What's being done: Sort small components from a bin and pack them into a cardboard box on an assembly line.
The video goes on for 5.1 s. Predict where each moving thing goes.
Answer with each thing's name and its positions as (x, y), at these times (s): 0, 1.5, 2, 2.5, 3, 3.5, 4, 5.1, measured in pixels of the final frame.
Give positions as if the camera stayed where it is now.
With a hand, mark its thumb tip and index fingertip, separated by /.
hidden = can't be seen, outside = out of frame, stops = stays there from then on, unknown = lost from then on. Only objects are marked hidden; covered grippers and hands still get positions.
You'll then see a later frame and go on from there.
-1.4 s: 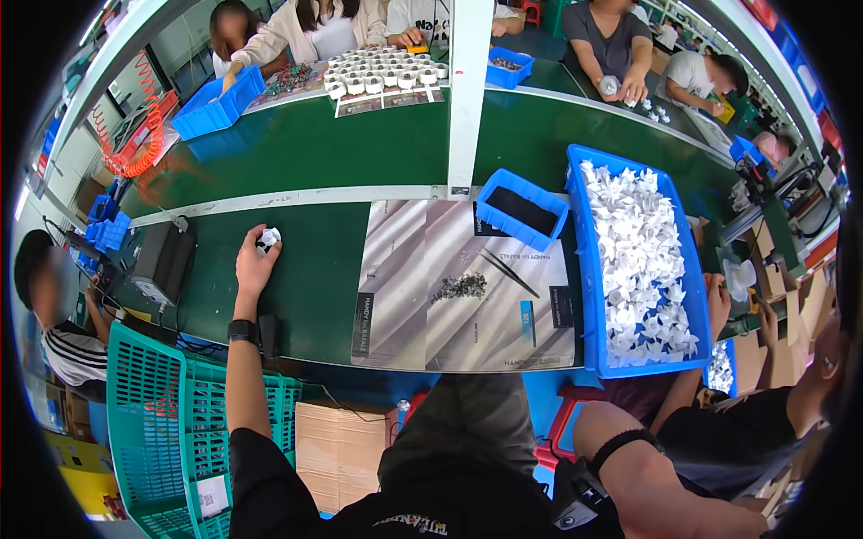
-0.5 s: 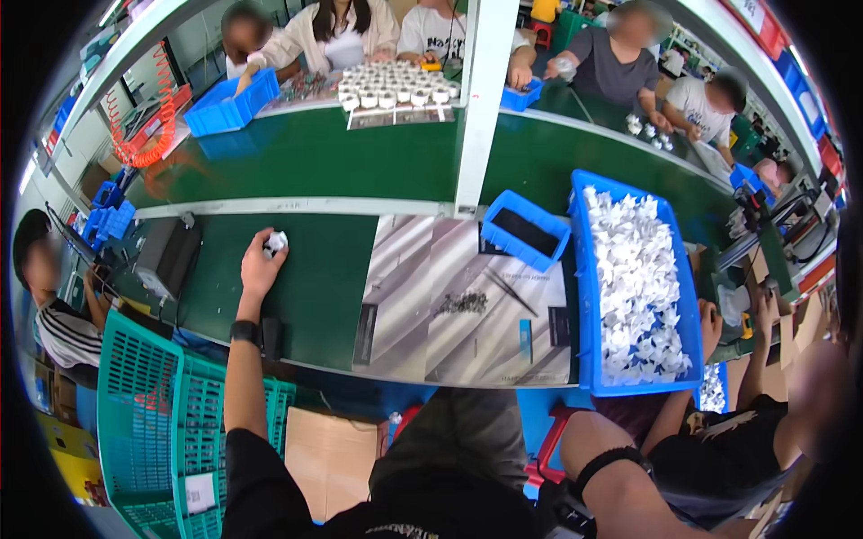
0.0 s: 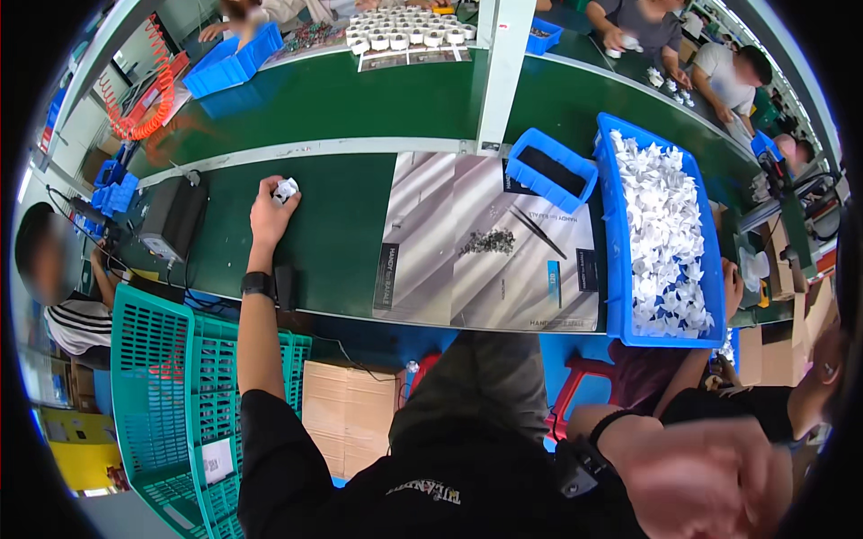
white plastic fan impeller: (286, 190) (480, 276) (490, 287) (443, 266) (461, 267) (474, 285) (477, 291) hidden
left hand: (295, 194)/(278, 179) (487, 289)/(486, 248) (489, 294)/(498, 255) (459, 275)/(451, 234) (484, 279)/(454, 230) (487, 292)/(489, 249) (484, 292)/(493, 247) (490, 280)/(491, 266)

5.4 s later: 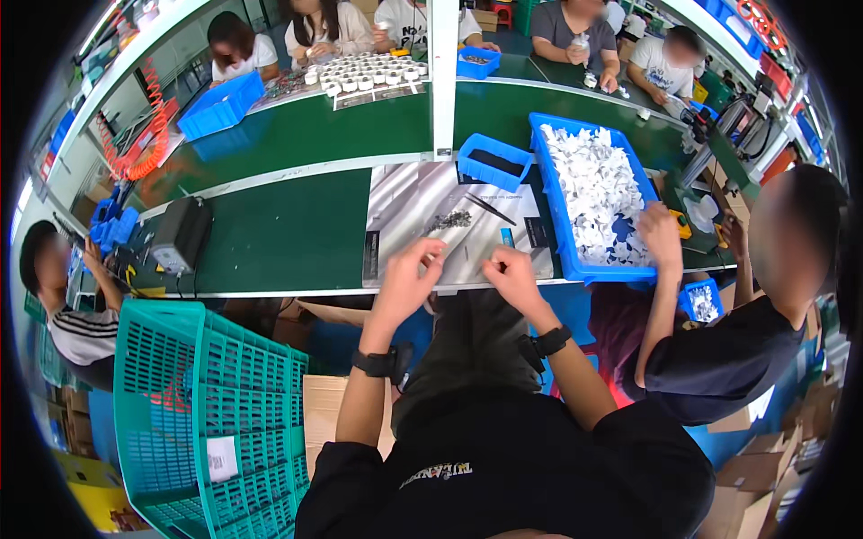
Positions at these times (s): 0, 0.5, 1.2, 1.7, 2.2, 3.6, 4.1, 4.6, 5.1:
left hand: (439, 257)/(441, 246) (477, 267)/(480, 255) (581, 352)/(594, 344) (565, 351)/(574, 347) (576, 370)/(579, 370) (482, 440)/(486, 441) (475, 426)/(476, 429) (470, 515)/(469, 512) (570, 525)/(568, 518)
right hand: (483, 263)/(502, 270) (544, 341)/(548, 352) (513, 459)/(504, 458) (483, 469)/(476, 466) (486, 480)/(474, 476) (368, 442)/(360, 443) (376, 434)/(371, 431) outside unknown

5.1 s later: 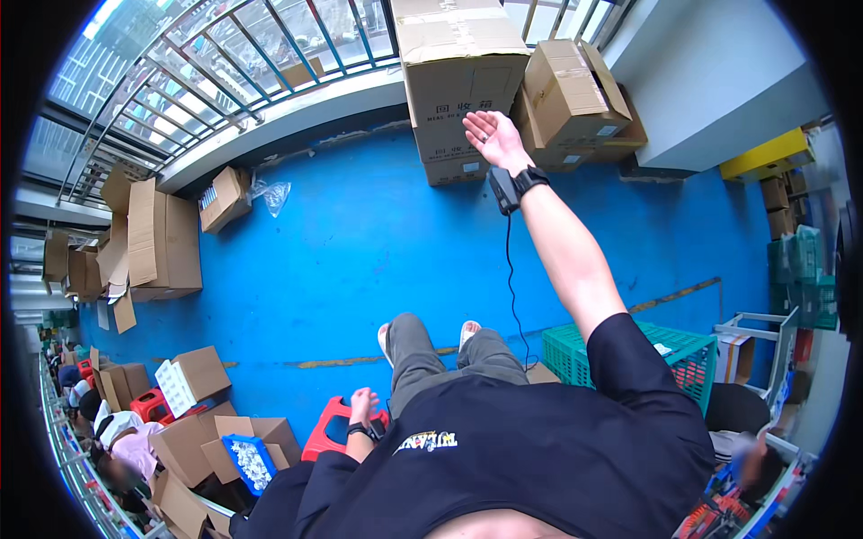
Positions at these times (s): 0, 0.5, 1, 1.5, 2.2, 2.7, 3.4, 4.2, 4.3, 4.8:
taped cardboard box of white parts: (460, 57) (473, 60) (467, 85) (481, 93) (464, 113) (467, 170) (497, 283) (557, 447) (551, 461) (533, 447)
left hand: (366, 390)/(367, 388) (346, 328)/(347, 327) (322, 202)/(328, 202) (320, 242)/(324, 243) (330, 138)/(333, 133) (413, 88)/(402, 76) (478, 204)/(470, 202) (543, 404)/(540, 404) (542, 416)/(539, 415) (537, 409)/(535, 404)
right hand: (485, 114)/(471, 113) (466, 68)/(454, 80) (455, 70)/(467, 64) (482, 56)/(482, 67) (506, 154)/(509, 157) (494, 222)/(501, 228) (492, 362)/(491, 362) (540, 496)/(537, 494) (534, 504)/(532, 502) (341, 426)/(341, 424)

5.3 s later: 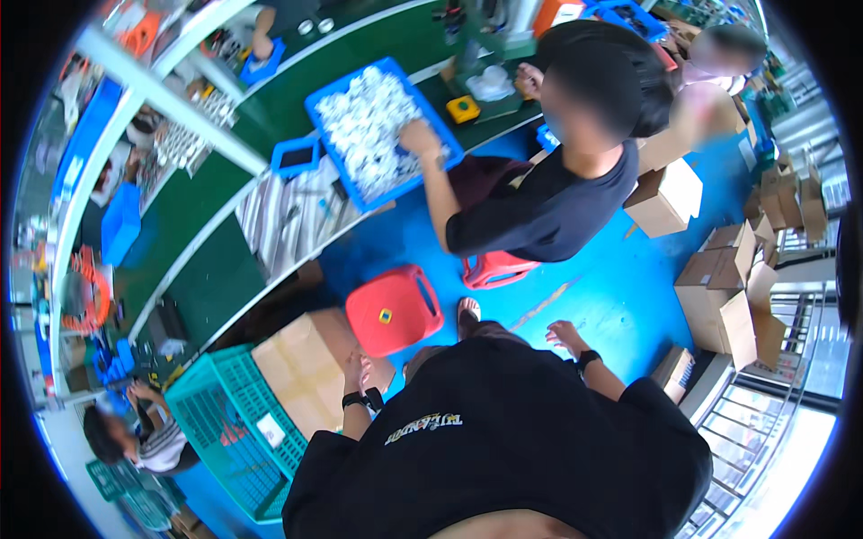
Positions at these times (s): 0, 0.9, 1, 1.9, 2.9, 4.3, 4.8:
black tweezers: hidden (308, 191) (308, 191) (308, 191) (308, 191) (287, 349) (275, 311)
left hand: (357, 352)/(360, 353) (356, 260)/(346, 245) (316, 205)/(278, 160) (98, 172)/(97, 157) (264, 301)/(255, 295) (328, 411)/(320, 419) (329, 410)/(322, 422)
right hand: (548, 328)/(547, 331) (551, 319)/(549, 320) (549, 318)/(548, 317) (465, 281)/(464, 282) (326, 214)/(321, 208) (287, 351)/(288, 352) (275, 325)/(275, 323)

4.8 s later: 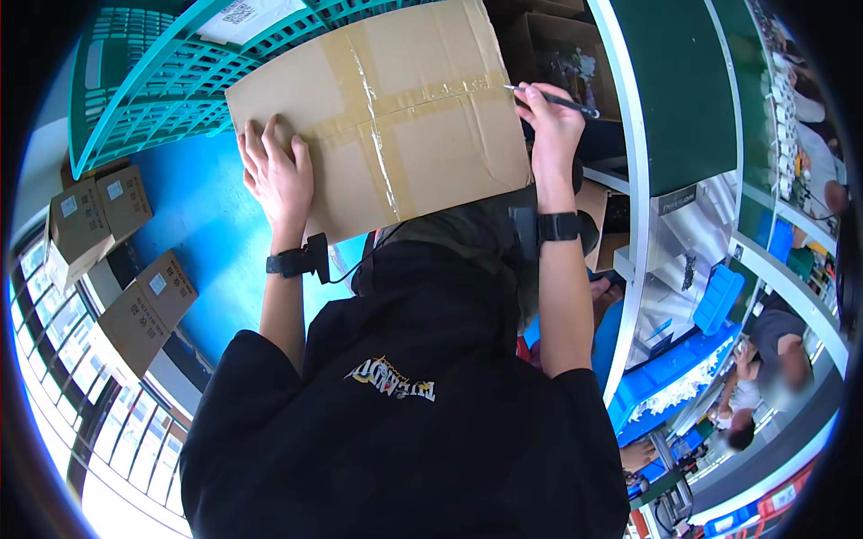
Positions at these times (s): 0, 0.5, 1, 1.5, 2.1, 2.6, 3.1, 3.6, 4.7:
taped cardboard box of white parts: (378, 121) (372, 118) (362, 115) (389, 122) (396, 132) (396, 128) (394, 131) (392, 126) (379, 118)
black tweezers: (553, 100) (545, 90) (537, 91) (539, 91) (534, 95) (532, 83) (529, 75) (519, 51) (341, 128)
left hand: (298, 140)/(272, 119) (288, 140)/(264, 119) (274, 128)/(250, 107) (219, 157)/(224, 133) (480, 63)/(492, 53) (483, 60)/(480, 49) (481, 57)/(478, 48) (485, 52)/(479, 44) (290, 215)/(273, 205)
right hand: (528, 89)/(528, 85) (527, 78)/(524, 74) (518, 77)/(517, 75) (520, 80)/(521, 77) (518, 85)/(521, 87) (512, 74)/(516, 77) (502, 68)/(506, 73) (494, 48)/(499, 52) (336, 135)/(333, 127)

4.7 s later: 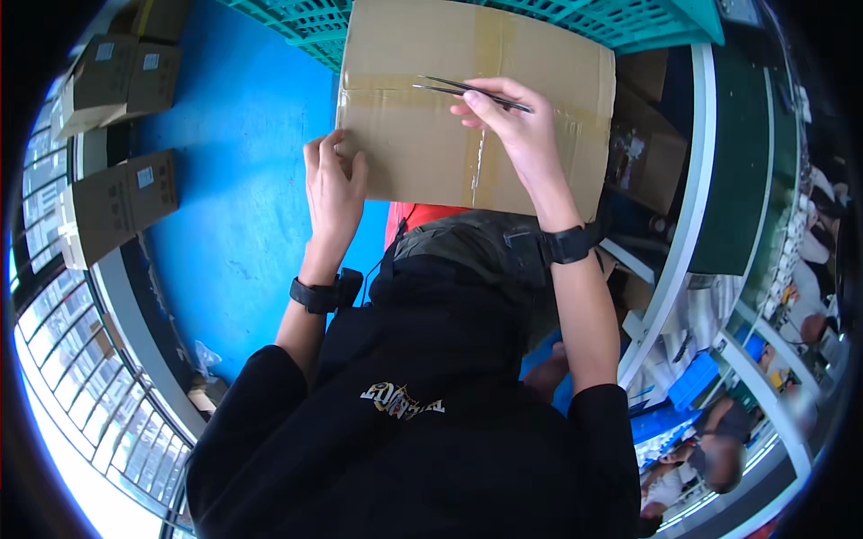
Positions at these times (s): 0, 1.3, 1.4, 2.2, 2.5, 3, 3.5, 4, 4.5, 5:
taped cardboard box of white parts: (479, 108) (466, 112) (465, 113) (478, 117) (475, 119) (485, 112) (488, 106) (480, 136) (476, 142) (475, 150)
black tweezers: (475, 93) (384, 78) (384, 79) (372, 84) (364, 86) (708, 174) (614, 104) (631, 223) (617, 240) (597, 276)
left hand: (357, 153)/(342, 134) (372, 115)/(361, 141) (372, 115)/(361, 142) (368, 117)/(357, 143) (359, 117)/(350, 146) (361, 111)/(354, 143) (341, 125)/(347, 152) (344, 103)/(331, 87) (344, 76)/(382, 27) (336, 62)/(380, 22)
right hand: (471, 96)/(465, 88) (398, 72)/(409, 68) (400, 72)/(408, 68) (393, 76)/(393, 73) (401, 80)/(394, 77) (712, 169)/(716, 172) (619, 121)/(626, 125) (628, 239)/(624, 238) (614, 258)/(610, 254) (591, 285)/(586, 282)

